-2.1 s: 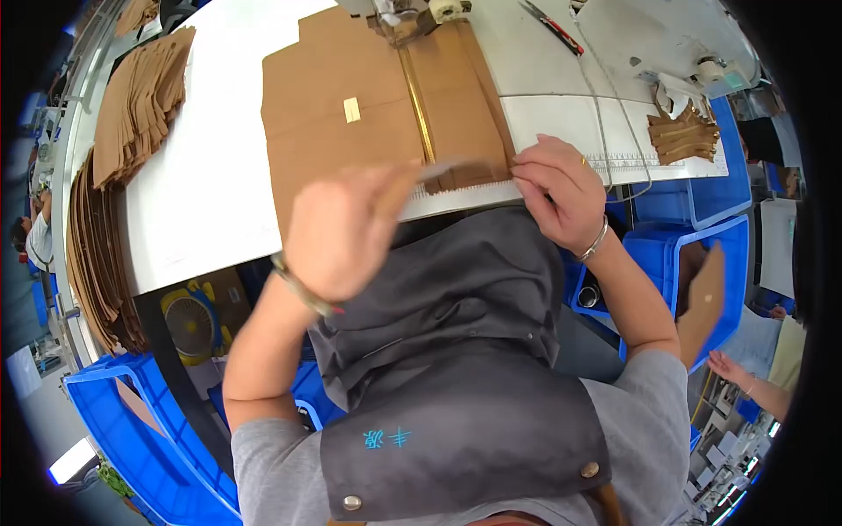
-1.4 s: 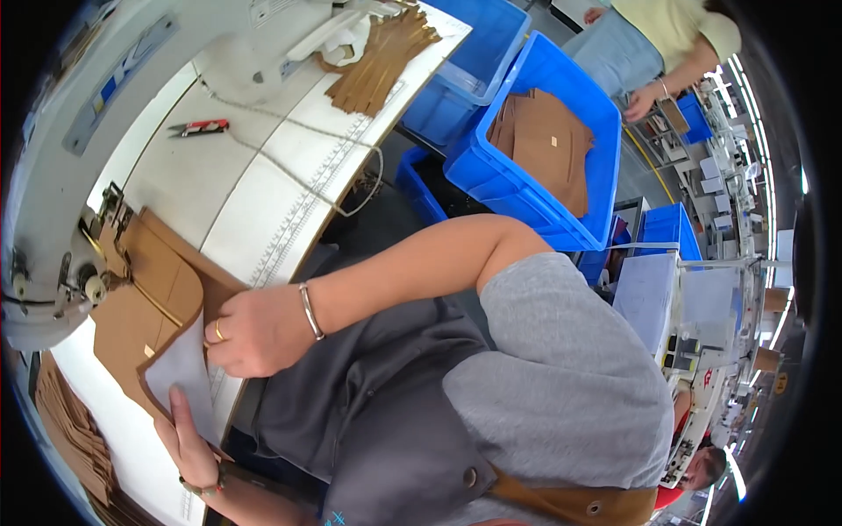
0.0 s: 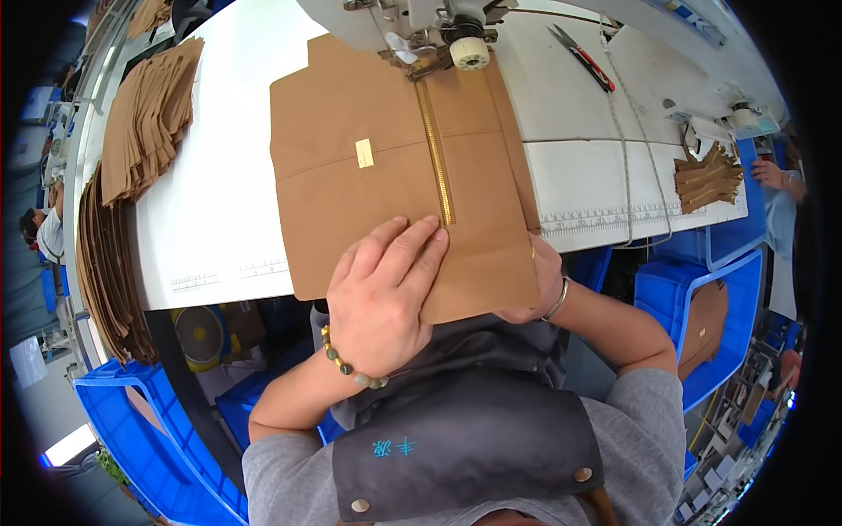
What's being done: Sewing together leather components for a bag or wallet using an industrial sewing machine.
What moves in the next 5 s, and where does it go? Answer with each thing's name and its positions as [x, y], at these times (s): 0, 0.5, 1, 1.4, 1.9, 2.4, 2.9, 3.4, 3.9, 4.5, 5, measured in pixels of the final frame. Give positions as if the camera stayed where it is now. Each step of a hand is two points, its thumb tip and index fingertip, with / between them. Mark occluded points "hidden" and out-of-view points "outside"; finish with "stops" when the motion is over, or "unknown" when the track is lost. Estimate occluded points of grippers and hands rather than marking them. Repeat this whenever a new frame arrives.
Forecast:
brown leather panel with gold zipper: [401, 171] [402, 178] [393, 168] [390, 164] [391, 150] [391, 128] [389, 121] [386, 107] [371, 80] [356, 77] [353, 71]
left hand: [424, 280]/[441, 231] [460, 326]/[440, 237] [428, 263]/[435, 237] [431, 253]/[423, 151] [425, 227]/[419, 127] [419, 181]/[408, 97] [423, 205]/[418, 150] [429, 200]/[421, 147] [425, 149]/[412, 102] [428, 157]/[414, 111] [431, 160]/[416, 97]
right hand: [477, 279]/[461, 257] [508, 295]/[503, 282] [464, 255]/[436, 167] [460, 252]/[441, 172] [455, 222]/[441, 152] [445, 178]/[430, 120] [461, 201]/[449, 157] [457, 191]/[447, 147] [444, 146]/[446, 114] [451, 138]/[432, 101] [476, 91]/[457, 79]

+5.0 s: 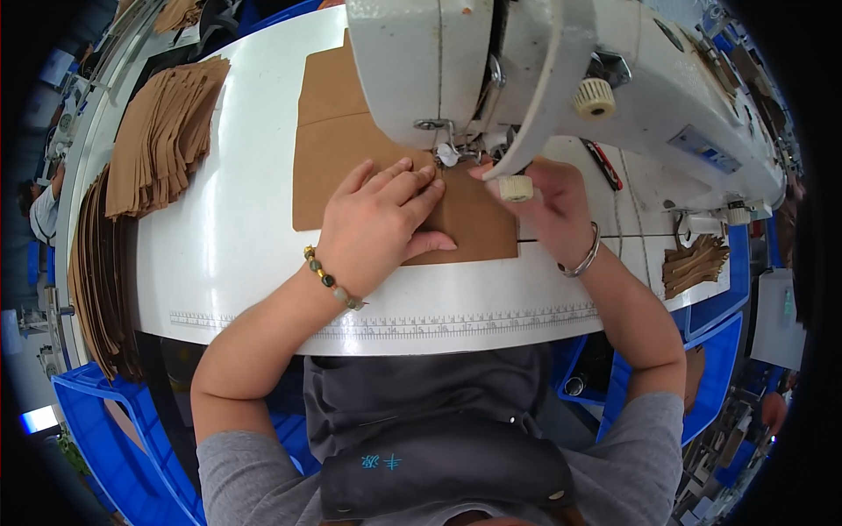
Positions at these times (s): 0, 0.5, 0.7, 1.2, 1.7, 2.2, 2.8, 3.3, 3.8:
brown leather panel with gold zipper: [384, 145] [385, 147] [386, 146] [385, 146] [386, 142] [389, 134] [400, 137] [399, 137] [397, 172]
left hand: [445, 243]/[439, 180] [443, 238]/[436, 181] [442, 235]/[436, 176] [446, 235]/[437, 172] [449, 238]/[437, 172] [453, 232]/[440, 175] [453, 230]/[441, 173] [450, 228]/[438, 173] [491, 248]/[488, 201]
right hand: [500, 189]/[482, 170] [458, 234]/[457, 196] [456, 231]/[458, 195] [456, 229]/[459, 195] [472, 236]/[474, 200] [789, 183]/[784, 171] [769, 203]/[771, 200] [771, 203]/[771, 192] [626, 181]/[632, 167]

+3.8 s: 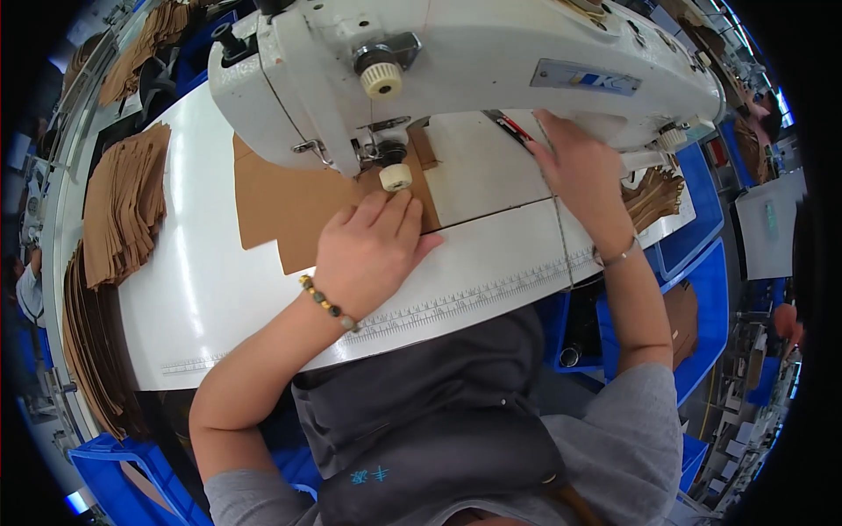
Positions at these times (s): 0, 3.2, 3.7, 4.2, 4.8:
brown leather panel with gold zipper: [322, 195] [430, 182] [426, 178] [438, 175] [474, 177]
left hand: [426, 241]/[410, 199] [359, 235]/[374, 209] [365, 230]/[372, 208] [406, 198]/[415, 164] [413, 222]/[436, 174]

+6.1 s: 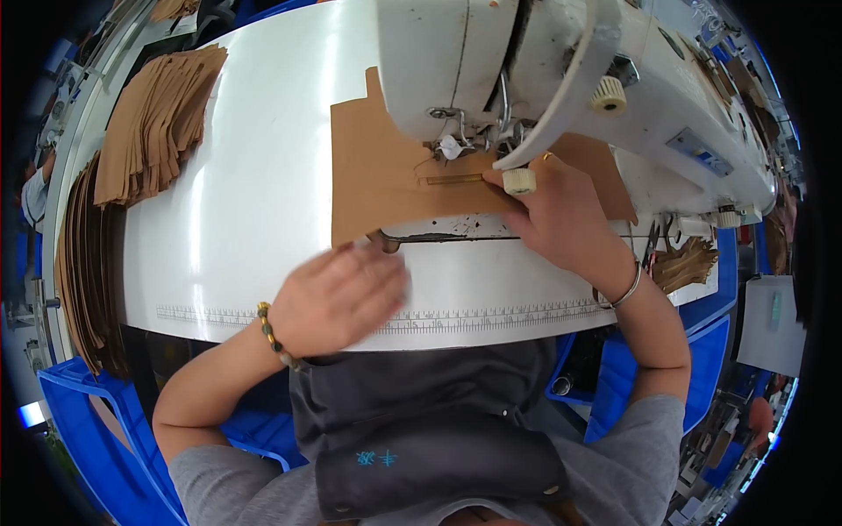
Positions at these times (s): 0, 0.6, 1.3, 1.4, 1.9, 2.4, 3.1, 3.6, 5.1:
brown leather panel with gold zipper: [467, 181] [449, 161] [451, 154] [452, 156] [452, 164] [447, 162] [450, 168] [446, 172] [472, 163]
left hand: [391, 304]/[407, 268] [418, 96]/[419, 72] [419, 95]/[418, 72] [419, 96]/[417, 73] [418, 98]/[414, 77] [420, 88]/[413, 72] [387, 198]/[416, 170] [428, 240]/[432, 186] [443, 221]/[441, 177]
right hand: [508, 204]/[504, 184] [489, 195]/[489, 176] [477, 196]/[479, 182] [479, 208]/[477, 184] [450, 261]/[452, 182] [448, 244]/[457, 177] [447, 251]/[451, 176] [457, 243]/[458, 175] [784, 192]/[782, 188]

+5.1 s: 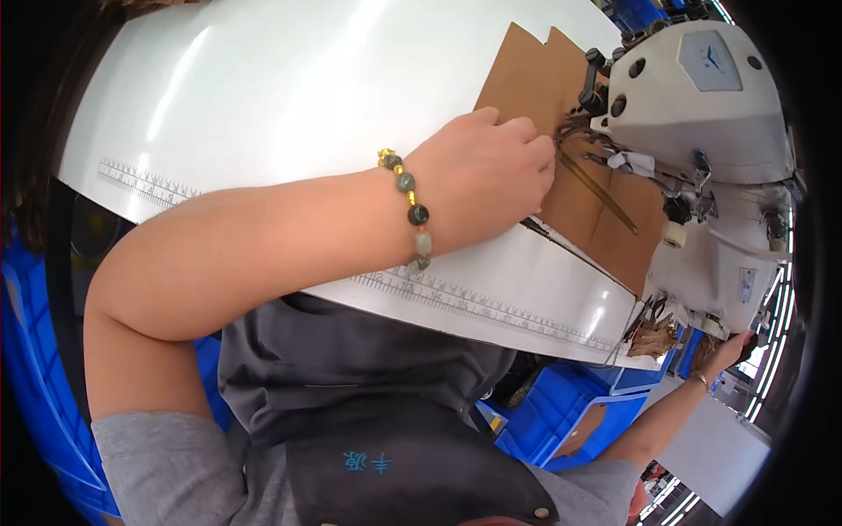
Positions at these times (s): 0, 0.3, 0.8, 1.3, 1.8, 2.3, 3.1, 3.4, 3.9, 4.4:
brown leather panel with gold zipper: [576, 168] [574, 166] [577, 169] [570, 177] [596, 207] [579, 191] [590, 197] stops
left hand: [516, 203]/[534, 160] [515, 200]/[536, 164] [514, 204]/[532, 165] [511, 195]/[539, 161] [503, 189]/[536, 156] [503, 188]/[537, 155] [511, 192]/[530, 159] [513, 188]/[530, 154] [516, 183]/[528, 150] [517, 177]/[526, 148]
right hand: [746, 330]/[745, 326] [743, 333]/[737, 321] [727, 331]/[726, 319] [678, 324]/[685, 316] [643, 281]/[650, 257] [608, 273]/[609, 249] [547, 199]/[549, 182] [549, 198]/[552, 180] [546, 195]/[548, 182] [544, 194]/[546, 185]

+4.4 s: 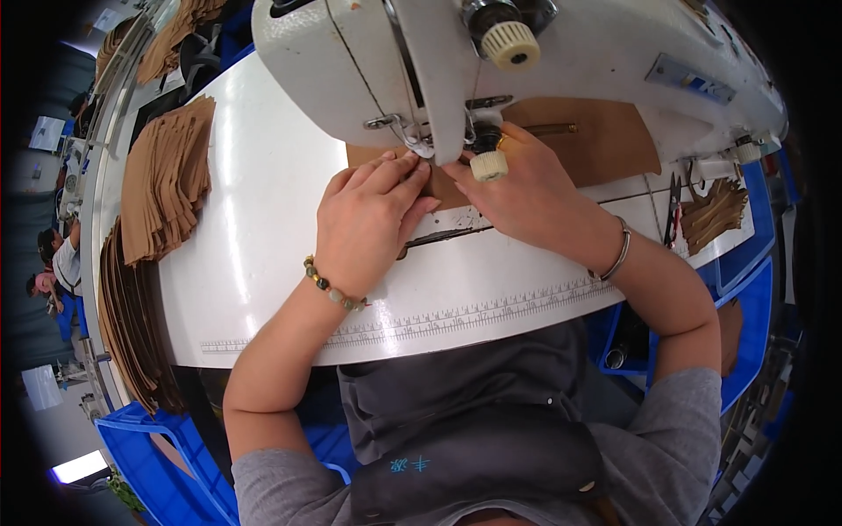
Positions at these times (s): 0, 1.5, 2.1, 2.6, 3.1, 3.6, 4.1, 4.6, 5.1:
brown leather panel with gold zipper: [510, 151] [496, 260] [498, 261] [496, 259] [495, 248] [498, 236] [494, 235] [528, 219] [534, 211]
left hand: [431, 200]/[421, 173] [428, 245]/[419, 182] [442, 255]/[429, 182] [441, 249]/[431, 179] [437, 247]/[428, 182] [386, 314]/[384, 298] [446, 326]/[460, 309] [473, 330]/[467, 321] [477, 336]/[471, 328]
right hand: [471, 188]/[470, 178] [460, 253]/[465, 182] [469, 257]/[453, 177] [461, 254]/[458, 177] [485, 323]/[467, 263] [517, 351]/[486, 313] [521, 341]/[488, 308] [637, 218]/[609, 205] [609, 258]/[588, 246]

